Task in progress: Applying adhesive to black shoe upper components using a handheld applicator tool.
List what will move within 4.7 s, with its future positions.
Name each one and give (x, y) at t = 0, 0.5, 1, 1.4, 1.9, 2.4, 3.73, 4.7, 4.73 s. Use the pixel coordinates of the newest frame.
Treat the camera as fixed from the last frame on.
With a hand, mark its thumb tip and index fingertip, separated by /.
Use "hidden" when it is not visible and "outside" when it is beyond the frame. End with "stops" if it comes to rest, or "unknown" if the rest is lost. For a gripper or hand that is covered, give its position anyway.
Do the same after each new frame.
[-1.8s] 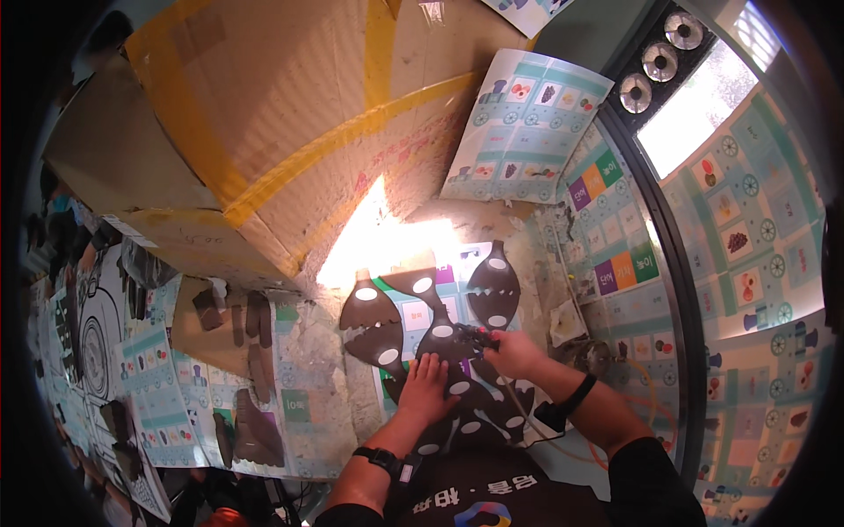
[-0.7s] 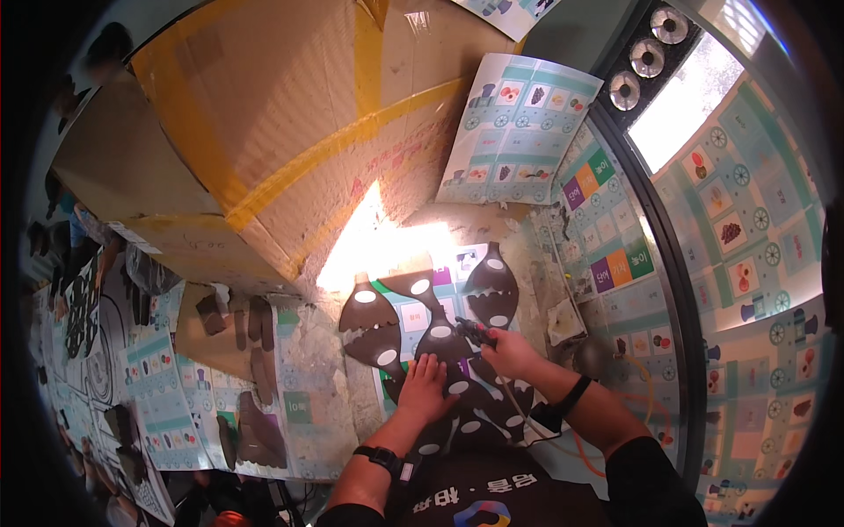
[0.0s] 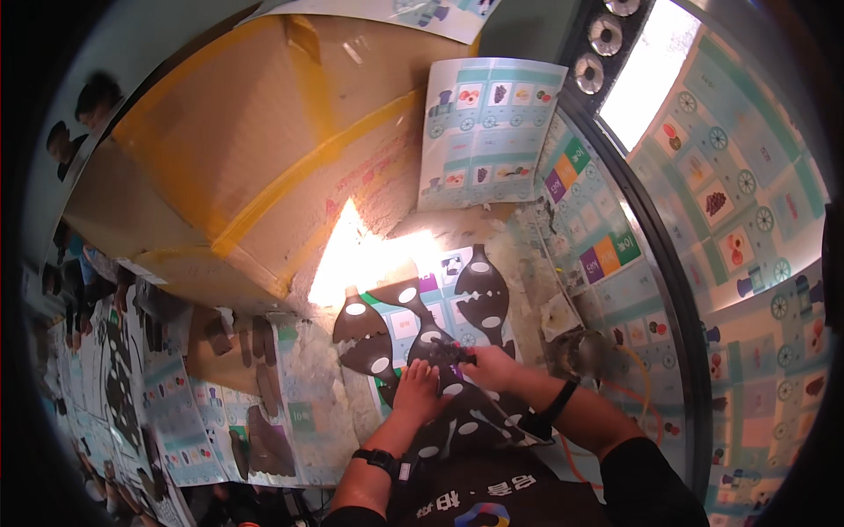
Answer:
handheld adhesive spray gun: (455, 354) (523, 330) (501, 333) (498, 327) (504, 333) (500, 341) (509, 337) (501, 402) (494, 408)
left hand: (450, 398)/(435, 367) (507, 378)/(499, 346) (482, 384)/(467, 351) (483, 384)/(469, 349) (483, 384)/(470, 349) (483, 384)/(469, 349) (482, 385)/(469, 350) (436, 455)/(434, 434) (435, 457)/(432, 437)
right hand: (463, 365)/(467, 360) (527, 344)/(527, 338) (506, 344)/(507, 341) (504, 340)/(508, 340) (510, 341)/(513, 338) (510, 350)/(513, 348) (514, 349)/(517, 348) (511, 412)/(505, 402) (504, 418)/(498, 407)

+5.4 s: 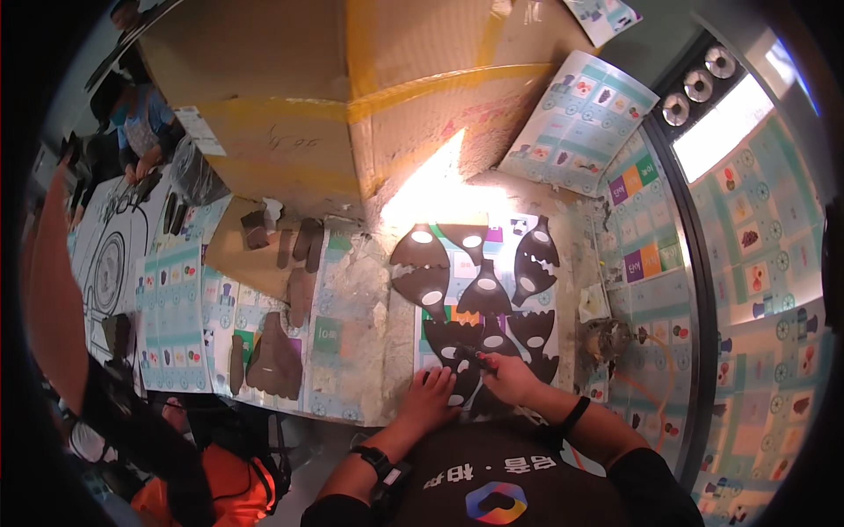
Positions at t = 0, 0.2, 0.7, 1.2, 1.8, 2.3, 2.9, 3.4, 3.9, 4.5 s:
handheld adhesive spray gun: (475, 358) (473, 357) (477, 364) (477, 364) (484, 365) (479, 364) (479, 365) (488, 356) (529, 360) (519, 344)
right hand: (483, 376)/(480, 364) (483, 376)/(483, 366) (490, 376)/(492, 368) (491, 376)/(493, 369) (492, 378)/(496, 371) (487, 380)/(492, 372) (490, 383)/(494, 375) (491, 369)/(493, 363) (532, 371)/(533, 365) (524, 356)/(525, 351)

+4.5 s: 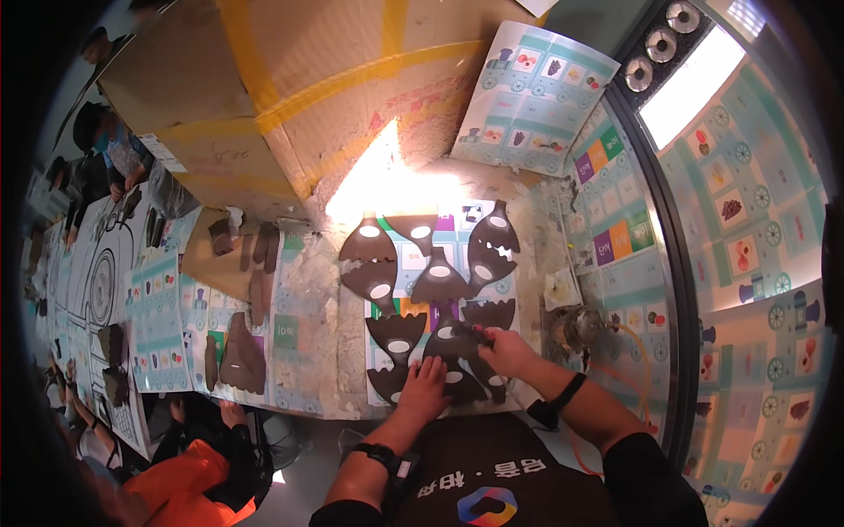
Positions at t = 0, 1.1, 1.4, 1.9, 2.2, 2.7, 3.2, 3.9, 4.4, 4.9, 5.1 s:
handheld adhesive spray gun: (475, 336) (477, 338) (484, 336) (479, 348) (486, 339) (493, 353) (521, 344) stops
right hand: (481, 348)/(483, 343) (487, 348)/(491, 341) (489, 349)/(493, 341) (486, 360)/(490, 356) (489, 352)/(494, 347) (495, 363)/(497, 360) (523, 357)/(525, 349) (520, 357)/(523, 354) (523, 354)/(526, 351) (526, 358)/(529, 354) (530, 355)/(535, 351)

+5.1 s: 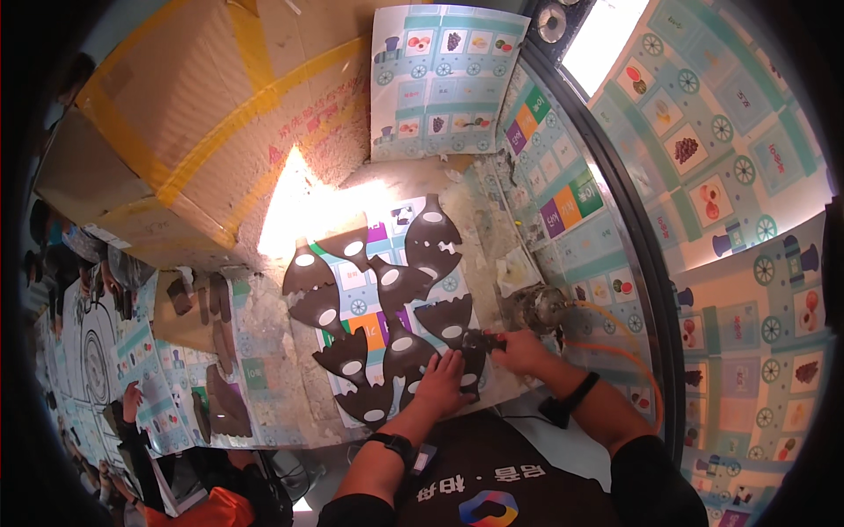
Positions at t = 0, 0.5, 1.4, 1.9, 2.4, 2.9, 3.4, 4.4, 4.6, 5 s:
handheld adhesive spray gun: (484, 341) (482, 332) hidden hidden hidden hidden hidden (467, 361) (476, 358) (444, 382)
left hand: (471, 397)/(461, 358) (466, 399)/(457, 365) (285, 440)/(273, 429) (236, 450)/(226, 437) (228, 473)/(217, 457) (182, 448)/(175, 428) (183, 467)/(179, 449) (349, 446)/(349, 451) (372, 435)/(372, 440) (391, 432)/(376, 426)
right hand: (494, 348)/(500, 342) (485, 349)/(486, 339) (430, 399)/(430, 383) (421, 398)/(420, 386) (433, 390)/(426, 382) (421, 393)/(417, 385) (408, 402)/(402, 396) (473, 383)/(468, 360) (480, 379)/(479, 370) (454, 397)/(453, 389)

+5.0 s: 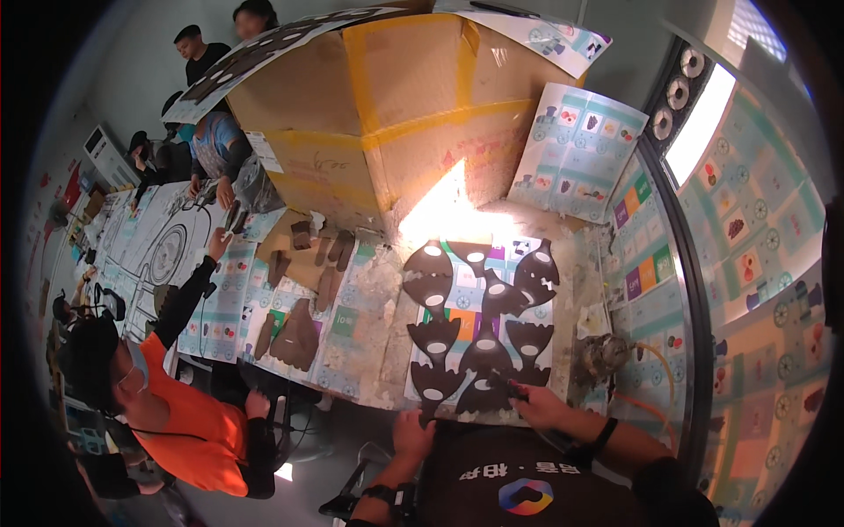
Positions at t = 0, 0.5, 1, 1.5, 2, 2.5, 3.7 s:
handheld adhesive spray gun: (509, 387) (478, 395) (452, 396) (456, 396) (464, 394) (466, 390) (504, 374)
left hand: (436, 423)/(425, 412) (443, 424)/(434, 408) (449, 441)/(444, 412) stops
right hand: (512, 401)/(513, 397) (482, 407)/(482, 399) (464, 406)/(464, 395) (468, 409)/(470, 400) (472, 410)/(476, 403) (473, 404)/(481, 399) (502, 390)/(506, 386)

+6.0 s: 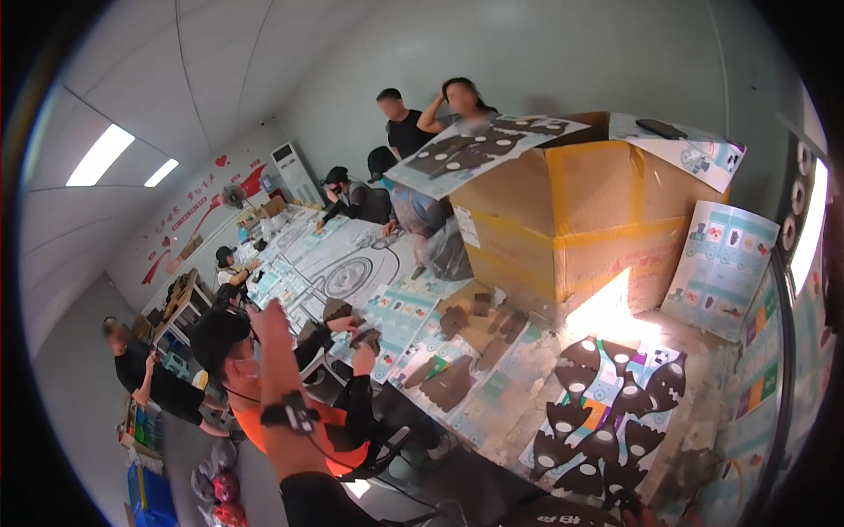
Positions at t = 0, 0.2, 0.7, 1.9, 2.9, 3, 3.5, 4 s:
handheld adhesive spray gun: (628, 501) (631, 505) (614, 502) (596, 487) (610, 486) (610, 488) stops
left hand: (274, 296)/(247, 299) (293, 299)/(271, 294) (543, 511)/(554, 501) (553, 512)/(573, 496) unknown
right hand: (621, 523)/(629, 506) (622, 520)/(628, 509) (608, 515)/(614, 510) (599, 494)/(603, 492) (609, 498)/(614, 495) stops

